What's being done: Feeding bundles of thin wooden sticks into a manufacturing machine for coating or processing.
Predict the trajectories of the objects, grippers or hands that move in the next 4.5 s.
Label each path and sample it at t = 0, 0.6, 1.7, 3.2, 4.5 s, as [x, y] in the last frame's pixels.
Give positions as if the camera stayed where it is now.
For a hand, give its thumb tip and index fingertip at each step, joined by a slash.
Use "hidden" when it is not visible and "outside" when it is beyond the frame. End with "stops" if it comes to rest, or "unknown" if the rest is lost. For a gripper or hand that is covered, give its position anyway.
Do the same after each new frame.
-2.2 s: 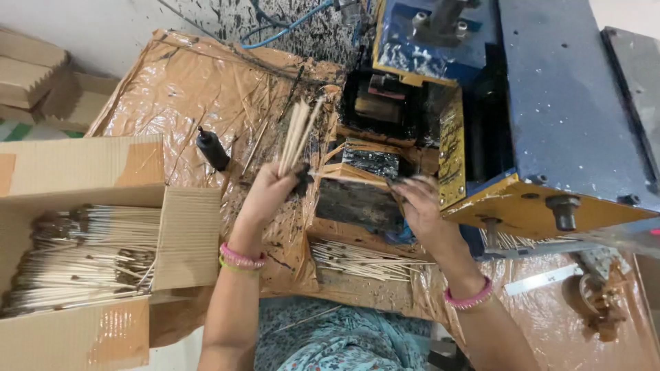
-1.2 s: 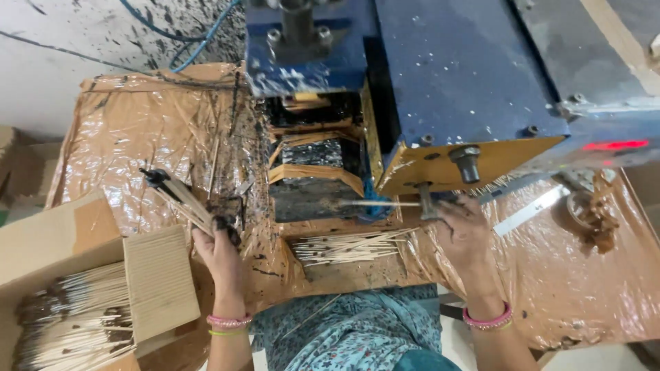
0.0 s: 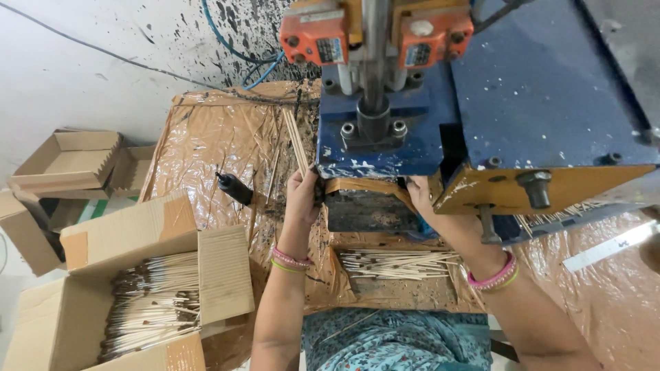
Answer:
small bundle of wooden sticks: [296, 144] [316, 242] [300, 153] [308, 142] [308, 134]
left hand: [313, 164]/[316, 173] [327, 262]/[329, 271] [313, 177]/[322, 171] [318, 169]/[324, 173] [326, 165]/[333, 165]
right hand: [412, 177]/[417, 173] [459, 248]/[463, 223] [430, 184]/[423, 177] [426, 182]/[426, 171] [426, 188]/[425, 176]

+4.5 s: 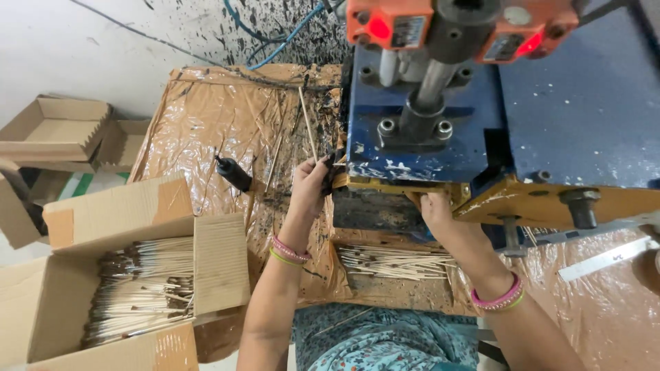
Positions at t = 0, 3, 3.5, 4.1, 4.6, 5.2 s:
large fanned bundle of wooden sticks: hidden [59, 253] [293, 247] [279, 181] [300, 125] [268, 252]
single wooden stick: hidden hidden hidden [369, 206] [354, 161] hidden
left hand: [326, 159]/[333, 160] [97, 262]/[80, 248] [310, 264]/[303, 253] [317, 218]/[319, 204] [328, 162]/[326, 150] [306, 272]/[306, 252]

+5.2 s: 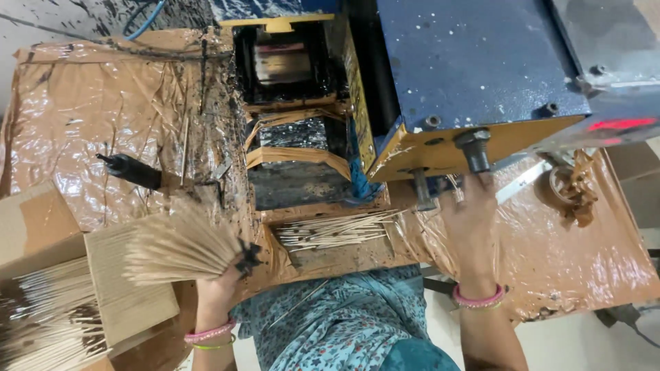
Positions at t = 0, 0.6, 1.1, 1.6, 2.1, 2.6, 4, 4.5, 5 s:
large fanned bundle of wooden sticks: [186, 250] [171, 115] [170, 109] [200, 230] [164, 136] [186, 102] [186, 106] [178, 166] [265, 192]
single wooden stick: hidden [276, 138] [282, 126] hidden hidden hidden hidden hidden hidden
single wooden stick: hidden hidden hidden hidden [269, 158] [285, 131] hidden hidden hidden
single wooden stick: hidden hidden hidden hidden hidden hidden [264, 136] [362, 123] hidden
left hand: [235, 260]/[230, 239] [220, 153]/[212, 134] [221, 151]/[219, 139] [245, 244]/[243, 233] [218, 175]/[213, 153] [231, 143]/[228, 127] [230, 145]/[230, 136] [225, 193]/[216, 172] [262, 242]/[269, 211]
right hand: [442, 189]/[445, 182] [337, 144]/[321, 137] [352, 143]/[347, 133] [441, 186]/[446, 174] [341, 162]/[329, 153] [349, 143]/[338, 126] [350, 152]/[340, 139] [425, 164]/[424, 154] [360, 187]/[355, 174]

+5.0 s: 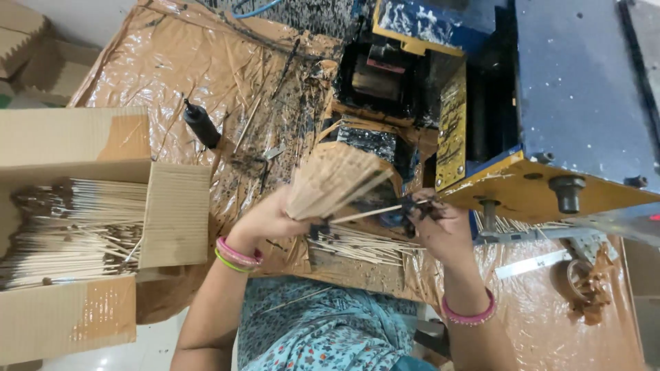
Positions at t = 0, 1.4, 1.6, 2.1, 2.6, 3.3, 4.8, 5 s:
large fanned bundle of wooden sticks: [330, 183] [348, 216] [307, 149] [297, 78] [246, 161] [289, 83] [276, 91] [300, 73]
single wooden stick: hidden [397, 227] [372, 200] [347, 129] hidden hidden hidden hidden
single wooden stick: hidden hidden hidden hidden hidden hidden [354, 144] [366, 132]
left hand: [309, 226]/[327, 201] [332, 238]/[346, 212] [317, 195]/[323, 169] [315, 126]/[318, 115] [275, 194]/[276, 180] [307, 136]/[313, 119] [298, 141]/[303, 121] [316, 121]/[321, 111]
right hand: [413, 212]/[413, 199] [426, 241]/[426, 223] [420, 212]/[419, 201] [417, 173]/[414, 157] [498, 221]/[502, 222] [409, 154]/[396, 148] [403, 169]/[398, 157] [415, 161]/[406, 143]

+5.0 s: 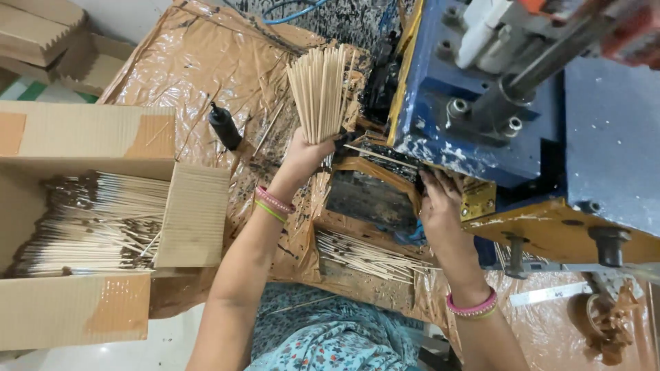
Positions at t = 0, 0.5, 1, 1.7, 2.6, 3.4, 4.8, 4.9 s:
large fanned bundle of wooden sticks: [319, 96] [292, 145] [319, 248] [317, 98] [367, 234] [323, 95] stops
single wooden stick: [382, 157] [378, 174] hidden hidden hidden hidden hidden hidden
single wooden stick: hidden hidden [365, 247] [360, 148] hidden hidden hidden hidden
single wooden stick: hidden hidden hidden hidden [399, 249] [380, 153] hidden hidden
left hand: [332, 143]/[337, 134] [316, 176]/[316, 164] [316, 261]/[314, 256] [334, 146]/[338, 134] [336, 246]/[353, 222] [336, 146]/[341, 136] stops
right hand: [431, 188]/[422, 170] [447, 202]/[443, 201] [429, 262]/[432, 243] [426, 199]/[427, 182] [421, 260]/[424, 236] [428, 187]/[426, 174] [431, 195]/[435, 181] [431, 190]/[436, 178]

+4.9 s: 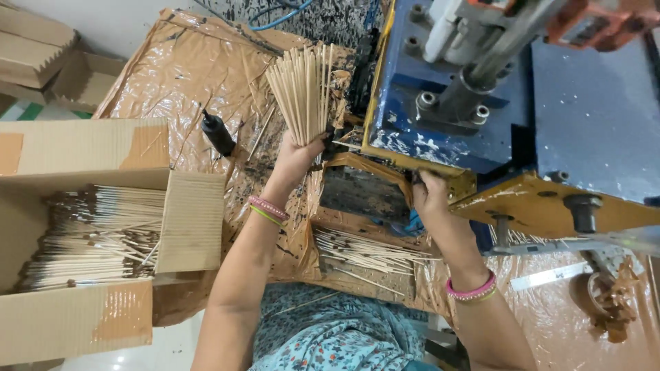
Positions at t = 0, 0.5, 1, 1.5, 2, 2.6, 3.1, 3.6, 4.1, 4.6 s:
large fanned bundle of wooden sticks: [301, 97] [248, 180] [297, 129] [299, 98] [236, 170] [293, 123] [303, 98] [242, 176] [298, 134] [305, 97]
single wooden stick: hidden [281, 165] [363, 187] [346, 145] hidden hidden hidden hidden hidden hidden
single wooden stick: hidden hidden hidden hidden hidden [359, 175] [365, 150] hidden hidden hidden
single wooden stick: hidden hidden hidden hidden hidden hidden hidden [281, 165] [364, 185] [350, 146]
left hand: [321, 144]/[325, 134] [280, 211]/[277, 194] [308, 178]/[318, 154] [319, 143]/[324, 130] [271, 204]/[268, 185] [309, 169]/[315, 149] [322, 143]/[327, 130] [274, 212]/[272, 199] [311, 184]/[315, 154] [323, 144]/[326, 136]
right hand: [421, 185]/[425, 173] [520, 250]/[529, 242] [415, 206]/[408, 194] [416, 183]/[415, 168] [514, 242]/[518, 227] [412, 192]/[407, 179] [419, 182]/[415, 171] [526, 253]/[535, 237] [416, 194]/[418, 184] [420, 185]/[419, 175]

